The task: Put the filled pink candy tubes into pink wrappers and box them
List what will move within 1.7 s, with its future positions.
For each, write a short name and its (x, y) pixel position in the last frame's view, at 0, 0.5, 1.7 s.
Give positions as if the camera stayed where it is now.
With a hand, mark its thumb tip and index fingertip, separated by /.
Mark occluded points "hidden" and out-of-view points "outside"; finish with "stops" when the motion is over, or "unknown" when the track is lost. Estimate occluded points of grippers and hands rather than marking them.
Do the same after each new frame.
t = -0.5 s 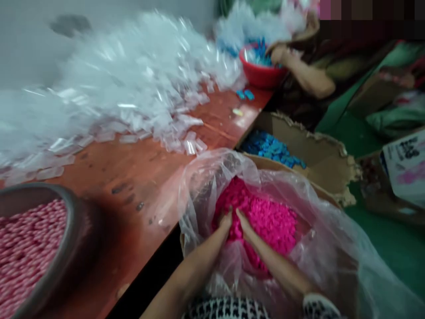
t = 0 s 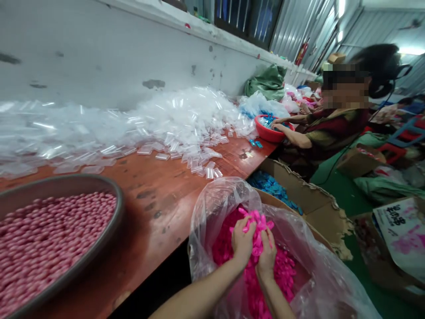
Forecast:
bunch of bright pink plastic caps: (255, 232) (172, 200) (128, 215)
gray bowl of pink candies: (46, 239) (46, 239) outside
left hand: (251, 222)/(250, 217) (160, 195)/(161, 189) outside
right hand: (261, 231)/(261, 225) (169, 196)/(171, 188) (38, 262)/(47, 232)

